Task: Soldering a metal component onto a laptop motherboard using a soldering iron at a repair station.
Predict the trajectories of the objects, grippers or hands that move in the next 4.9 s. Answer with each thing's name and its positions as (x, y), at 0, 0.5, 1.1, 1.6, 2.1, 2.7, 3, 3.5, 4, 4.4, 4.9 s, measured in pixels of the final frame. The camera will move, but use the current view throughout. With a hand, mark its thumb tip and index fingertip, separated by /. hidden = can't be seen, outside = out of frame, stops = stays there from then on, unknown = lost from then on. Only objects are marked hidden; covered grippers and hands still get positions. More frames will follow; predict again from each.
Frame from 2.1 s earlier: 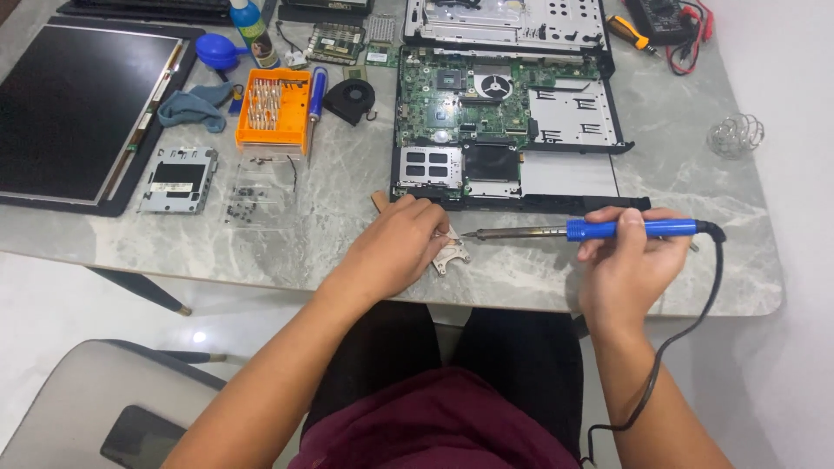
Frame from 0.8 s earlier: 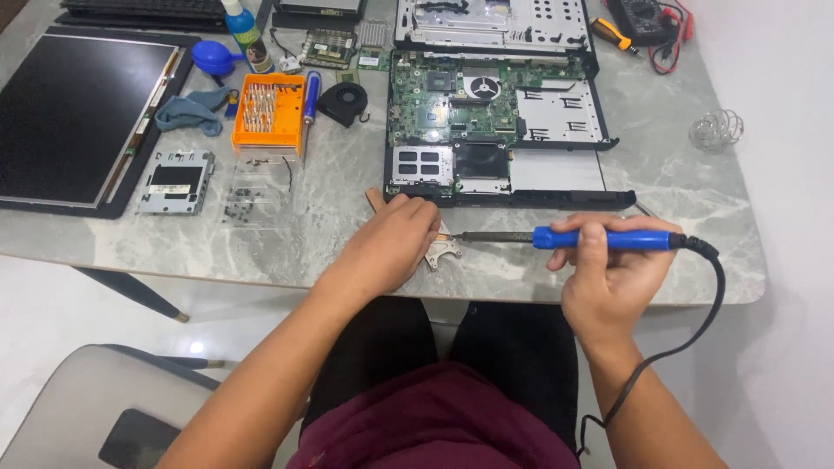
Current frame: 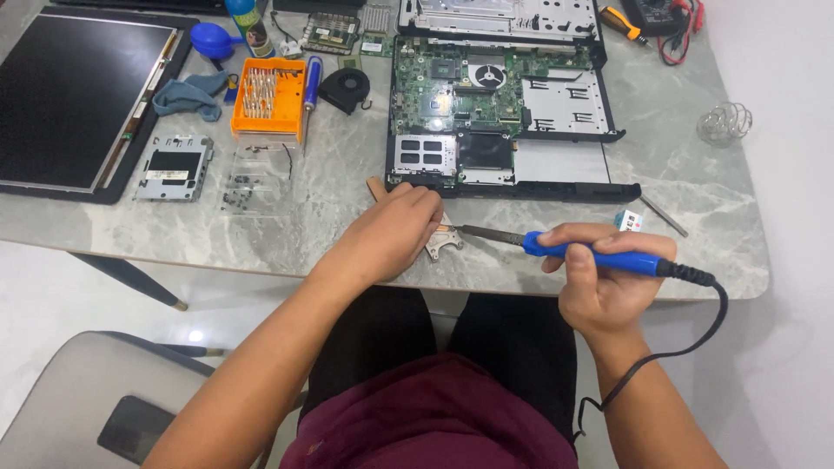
blue-handled soldering iron: (549, 246) (560, 233) (562, 232) (567, 230) (564, 232) (566, 229) (565, 231) (564, 232) (565, 231) (565, 233) (571, 234)
right hand: (575, 234)/(597, 239) (600, 216)/(619, 220) (609, 217)/(623, 222) (614, 215)/(626, 219) (611, 217)/(626, 224) (612, 217)/(629, 224) (611, 216)/(627, 224) (609, 217)/(628, 223) (611, 217)/(628, 225) (611, 219)/(630, 227) (618, 223)/(636, 230)

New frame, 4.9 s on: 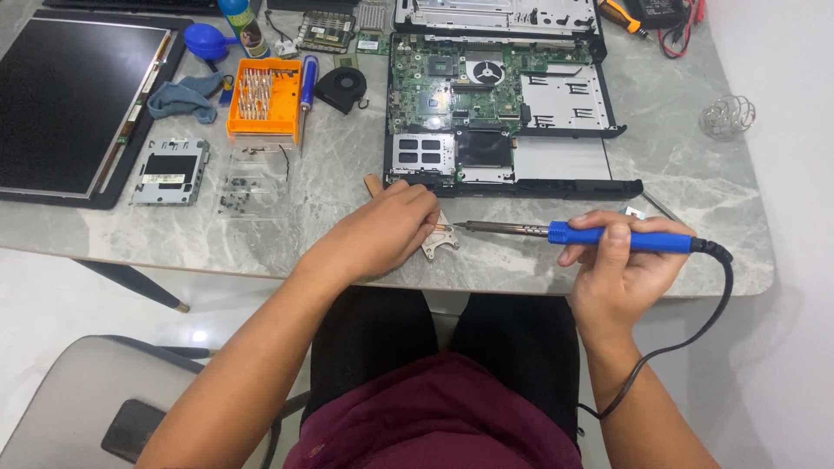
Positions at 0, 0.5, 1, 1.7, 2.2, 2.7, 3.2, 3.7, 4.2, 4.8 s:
blue-handled soldering iron: (572, 234) (556, 240) (560, 234) (561, 233) (563, 232) (565, 234) (553, 233) (561, 230) (557, 231) (563, 224)
right hand: (620, 223)/(638, 229) (596, 229)/(624, 233) (607, 220)/(628, 225) (606, 220)/(628, 225) (611, 218)/(628, 226) (612, 220)/(633, 226) (597, 214)/(615, 219) (610, 216)/(626, 219) (603, 215)/(622, 220) (616, 204)/(624, 206)

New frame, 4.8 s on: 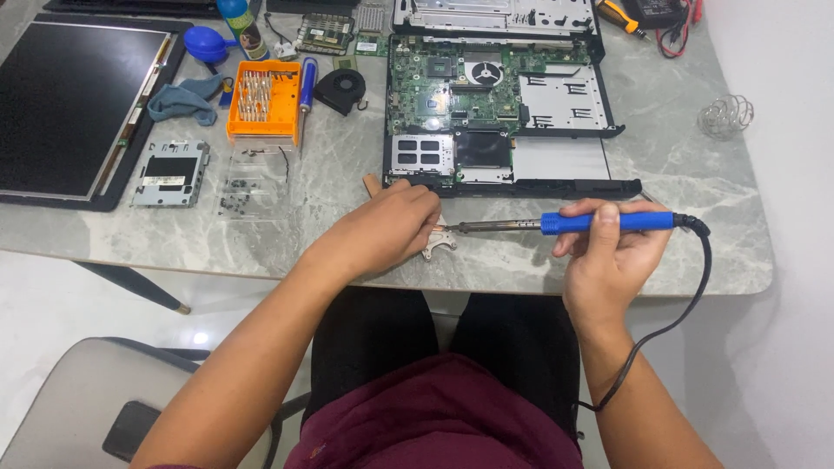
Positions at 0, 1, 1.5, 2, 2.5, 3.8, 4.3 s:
right hand: (614, 204)/(622, 206) (615, 208)/(624, 212) (617, 212)/(628, 215) (616, 213)/(627, 214) (619, 216)/(629, 216) (611, 222)/(624, 224) (622, 230)/(633, 232)

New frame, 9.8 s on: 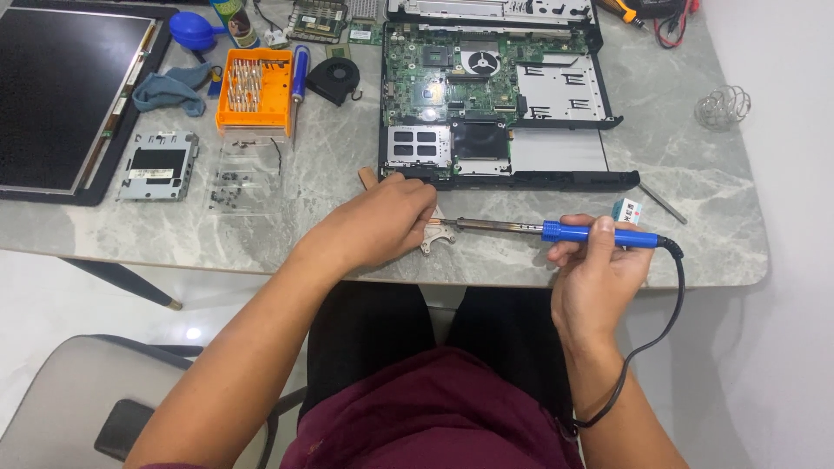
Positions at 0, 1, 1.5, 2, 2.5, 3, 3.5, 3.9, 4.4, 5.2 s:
blue-handled soldering iron: (556, 232) (557, 231) (556, 230) (557, 232) (563, 234) (566, 222) (561, 220) (563, 221) (555, 244) (547, 250)
right hand: (610, 219)/(614, 225) (608, 218)/(612, 224) (608, 217)/(610, 223) (610, 219)/(612, 226) (619, 220)/(620, 227) (616, 203)/(624, 214) (612, 198)/(620, 211) (620, 201)/(626, 208) (611, 237)/(614, 243) (599, 246)/(605, 252)

